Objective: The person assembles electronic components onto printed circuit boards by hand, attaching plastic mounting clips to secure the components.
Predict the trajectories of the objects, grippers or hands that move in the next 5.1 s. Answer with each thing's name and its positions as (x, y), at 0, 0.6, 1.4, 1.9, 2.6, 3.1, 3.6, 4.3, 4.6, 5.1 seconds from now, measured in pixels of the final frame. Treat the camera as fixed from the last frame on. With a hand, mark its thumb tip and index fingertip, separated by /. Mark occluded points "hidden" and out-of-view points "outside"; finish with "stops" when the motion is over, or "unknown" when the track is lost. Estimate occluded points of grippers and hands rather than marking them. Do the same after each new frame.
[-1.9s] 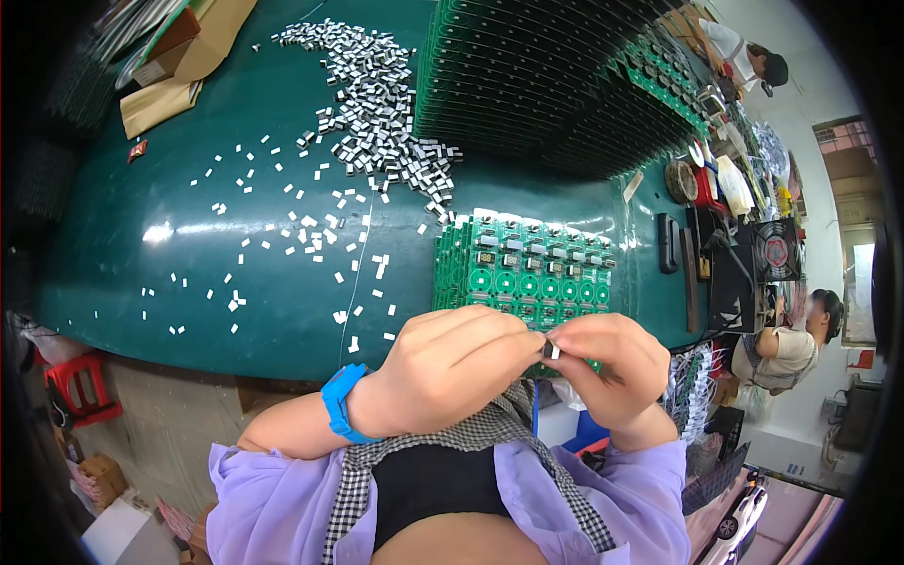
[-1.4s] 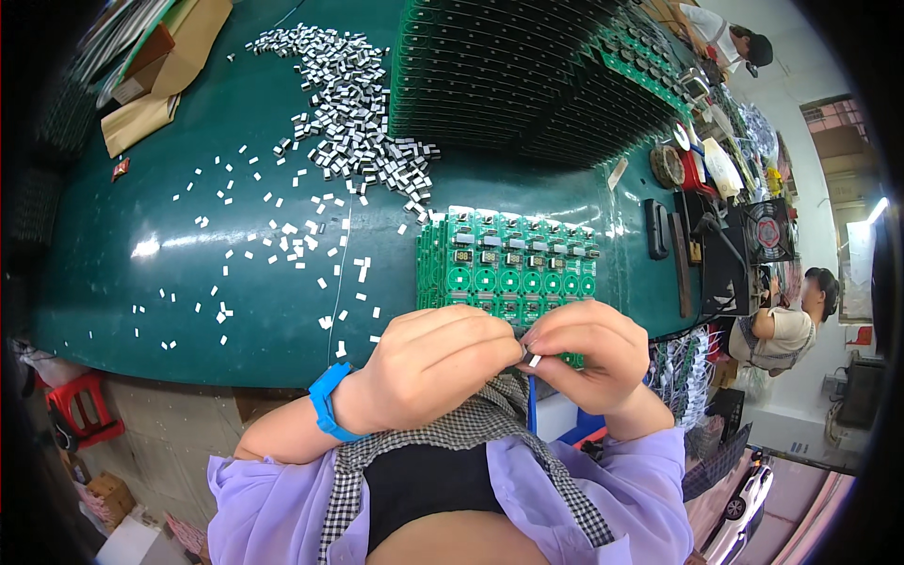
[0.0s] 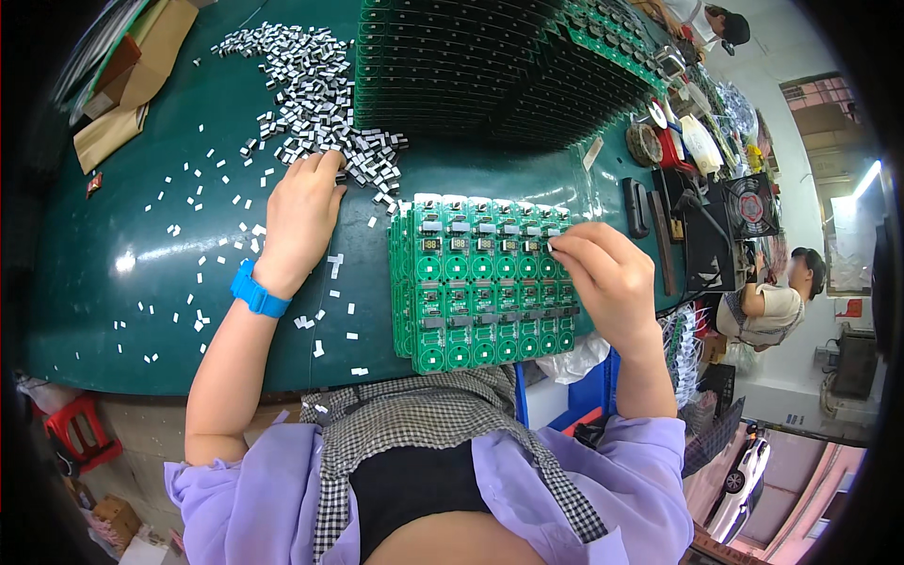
small black-and-white display component: hidden (455, 322) (507, 343) (511, 343) (520, 369) (519, 358) (570, 242) (569, 246) stops
small black-and-white display component: hidden hidden hidden hidden hidden hidden hidden (359, 175) (437, 303) (451, 365)
left hand: (340, 184)/(338, 166) (443, 337)/(462, 262) (489, 349)/(494, 331) (495, 355)/(495, 333) (505, 372)/(514, 355) (496, 361)/(497, 350) (350, 188)/(361, 162) (360, 186)/(363, 169) (421, 322)/(434, 286) (427, 362)/(424, 338)
right hand: (564, 254)/(564, 242) (533, 320)/(539, 281) (502, 357)/(510, 326) (505, 352)/(515, 333) (508, 384)/(517, 360) (515, 361)/(526, 346) (580, 252)/(582, 238) (570, 259)/(573, 249) (503, 335)/(510, 301) (451, 361)/(458, 346)

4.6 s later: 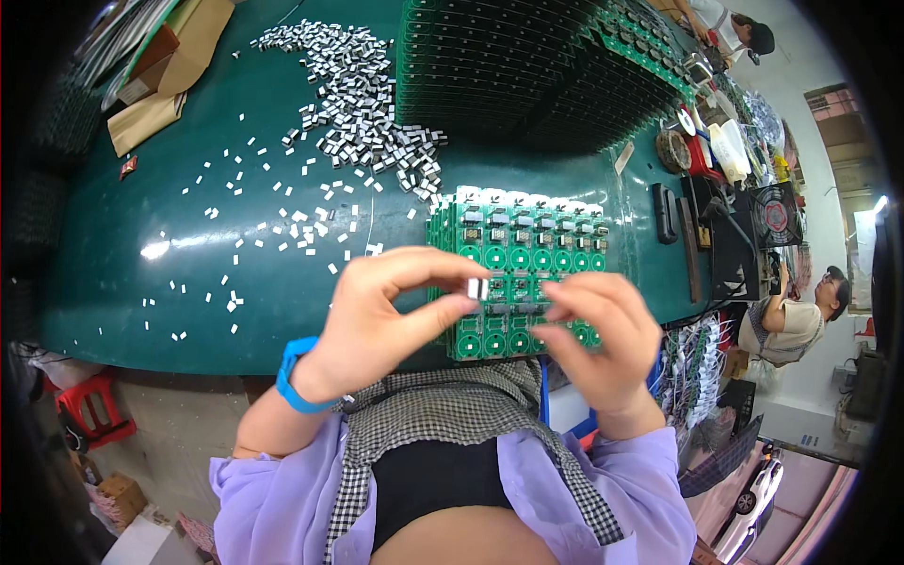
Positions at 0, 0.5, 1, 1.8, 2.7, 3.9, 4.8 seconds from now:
small black-and-white display component: (477, 288) (491, 345) (488, 370) (495, 357) (485, 319) (475, 324) (475, 324)
small black-and-white display component: hidden hidden hidden hidden (393, 230) (492, 373) (503, 410)
left hand: (460, 307)/(475, 273) (464, 345)/(463, 321) (470, 368)/(465, 357) (454, 355)/(457, 342) (376, 235)/(378, 223) (474, 376)/(470, 362) (485, 401)/(488, 386)
right hand: (538, 324)/(547, 289) (487, 346)/(496, 329) (476, 376)/(487, 354) (498, 349)/(505, 336) (504, 330)/(490, 313) (485, 377)/(498, 354) (493, 407)/(497, 388)

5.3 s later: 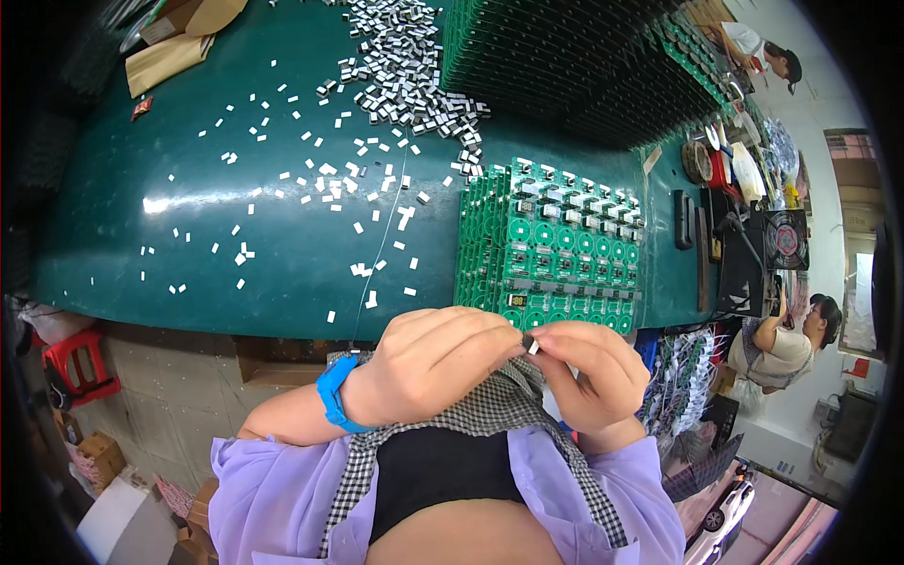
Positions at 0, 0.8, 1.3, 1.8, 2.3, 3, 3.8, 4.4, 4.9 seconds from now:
small black-and-white display component: (530, 343) (543, 300) stops
small black-and-white display component: hidden hidden (474, 267) (493, 300) (530, 356) (534, 368) (539, 368) (577, 360) (564, 302)
left hand: (503, 353)/(510, 334) (411, 219)/(418, 209) (461, 269)/(465, 255) (482, 308)/(490, 289) (509, 357)/(507, 343) (511, 365)/(512, 355) (514, 365)/(524, 350) (502, 361)/(512, 354) (403, 193)/(411, 176)
right hand: (528, 352)/(541, 337) (562, 318)/(553, 293) (561, 319)/(550, 291) (549, 316)/(551, 295) (518, 360)/(537, 339) (513, 377)/(534, 351) (523, 366)/(545, 351) (557, 356)/(575, 341) (569, 308)/(574, 296)

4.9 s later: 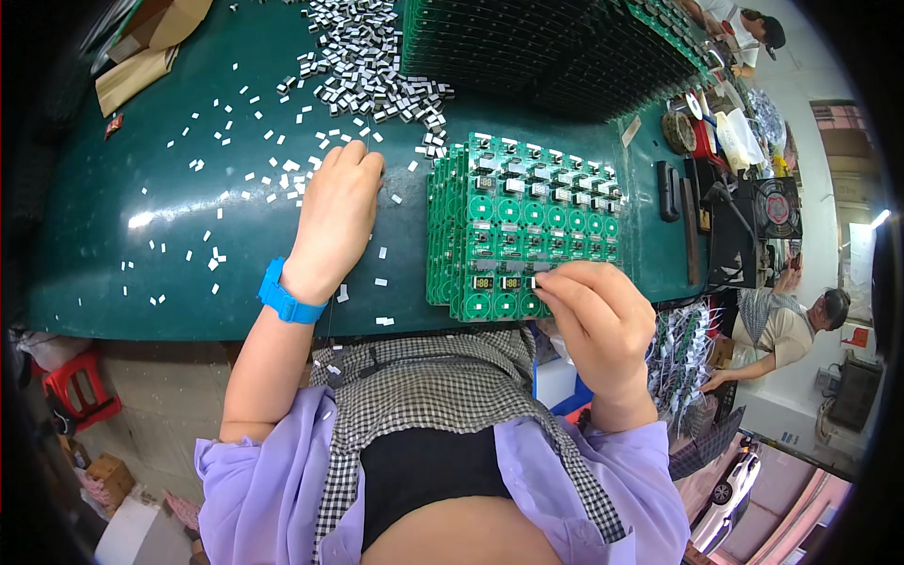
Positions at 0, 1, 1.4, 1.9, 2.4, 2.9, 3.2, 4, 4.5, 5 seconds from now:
small black-and-white display component: hidden (456, 305) (463, 304) (515, 367) (517, 364) (526, 362) (526, 344) (559, 282) stops
small black-and-white display component: hidden hidden hidden hidden hidden hidden hidden hidden (444, 192) (531, 351)
left hand: (371, 184)/(377, 166) (443, 307)/(448, 288) (448, 311)/(460, 296) (495, 365)/(509, 350) (496, 363)/(500, 351) (492, 366)/(514, 341) (489, 358)/(507, 336) (391, 125)/(397, 105) (429, 203)/(442, 185) (507, 351)/(514, 337)
right hand: (547, 289)/(550, 276) (549, 293)/(548, 277) (550, 296)/(545, 275) (496, 372)/(520, 350) (501, 369)/(518, 348) (514, 362)/(532, 348) (524, 350)/(536, 339) (570, 296)/(569, 276) (569, 297)/(569, 273) (515, 357)/(534, 337)

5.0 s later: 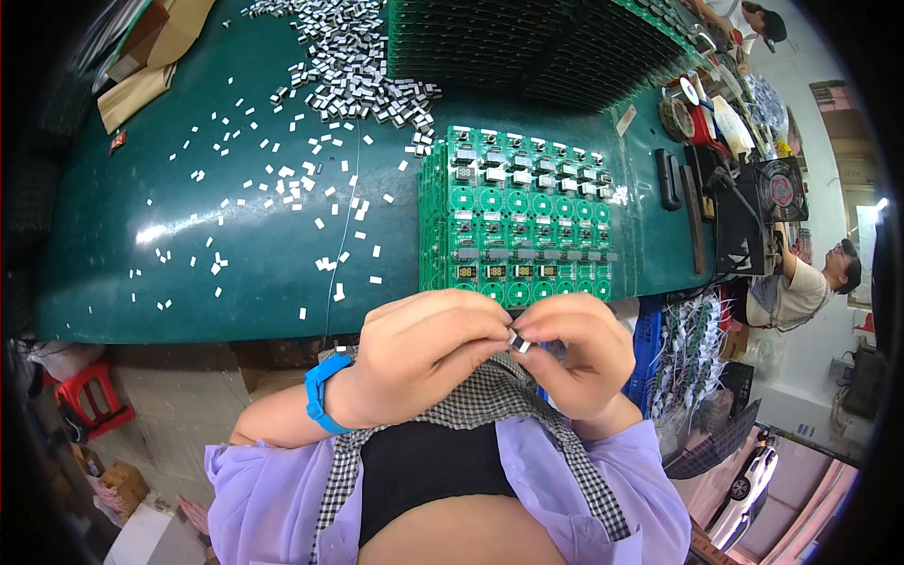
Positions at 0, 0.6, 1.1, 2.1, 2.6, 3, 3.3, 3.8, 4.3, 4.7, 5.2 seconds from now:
small black-and-white display component: (520, 342) (532, 353) (599, 276) (569, 272) stops
small black-and-white display component: hidden hidden hidden (404, 145) (516, 339) (520, 343) (528, 362) (535, 362) (596, 271) stops
left hand: (497, 343)/(501, 328) (500, 353)/(513, 333) (404, 183)/(430, 159) (396, 158)/(402, 135) (501, 348)/(507, 327) (506, 356)/(503, 339) (510, 368)/(510, 352) (501, 361)/(518, 342) (362, 119)/(371, 92) (362, 112)/(365, 97) (376, 142)/(376, 112)
right hand: (506, 349)/(523, 327) (522, 351)/(536, 334) (598, 283)/(610, 271) (580, 288)/(580, 270) (507, 358)/(525, 333) (510, 358)/(524, 334) (509, 370)/(523, 345) (519, 366)/(540, 346) (599, 281)/(607, 265) (596, 282)/(602, 267) (593, 298)/(606, 276)

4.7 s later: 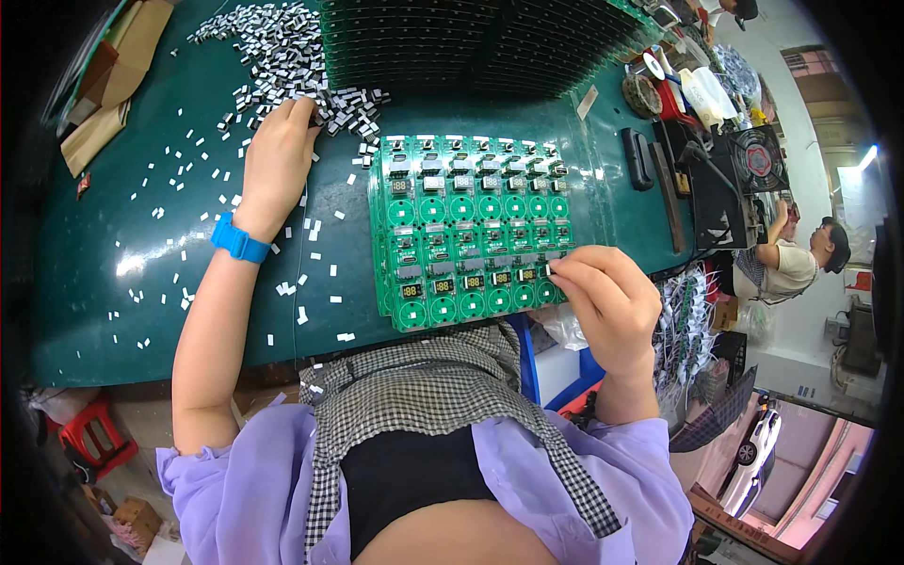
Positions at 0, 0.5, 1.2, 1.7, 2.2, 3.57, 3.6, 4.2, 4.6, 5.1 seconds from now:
green circuit board panel: (479, 225) (479, 225) (479, 225) (479, 225) (479, 225) (479, 225) (479, 225) (479, 223) (510, 221) outside
small black-and-white display component: (410, 291) (410, 291) (410, 291) (410, 291) (410, 291) (410, 291) (410, 291) (392, 277) hidden hidden
small black-and-white display component: (442, 287) (442, 287) (442, 287) (442, 287) (442, 287) (442, 287) (442, 287) (425, 274) hidden hidden
small black-and-white display component: (473, 281) (473, 281) (473, 281) (473, 281) (473, 281) (473, 281) (473, 281) (455, 270) hidden hidden
small black-and-white display component: (501, 278) (501, 278) (501, 278) (501, 278) (501, 278) (501, 278) (501, 278) (484, 269) hidden hidden
small black-and-white display component: (527, 274) (527, 274) (527, 274) (527, 274) (527, 274) (527, 274) (527, 274) (509, 266) hidden hidden
small black-and-white display component: hidden (315, 146) (482, 361) (482, 358) (488, 370) (564, 266) (563, 267) hidden hidden hidden
left hand: (309, 128)/(310, 112) (314, 163)/(311, 131) (470, 378)/(481, 328) (469, 368)/(475, 342) (467, 372)/(467, 359) (440, 326)/(433, 231) (440, 326)/(432, 230) (427, 317)/(379, 203) (449, 330)/(385, 195) (293, 117)/(279, 91)
right hand: (560, 278)/(563, 263) (556, 297)/(566, 274) (478, 368)/(492, 350) (478, 358)/(491, 348) (481, 369)/(487, 351) (591, 282)/(574, 262) (591, 283)/(574, 263) (577, 239)/(567, 227) (613, 221)/(601, 215) (666, 15)/(657, 12)

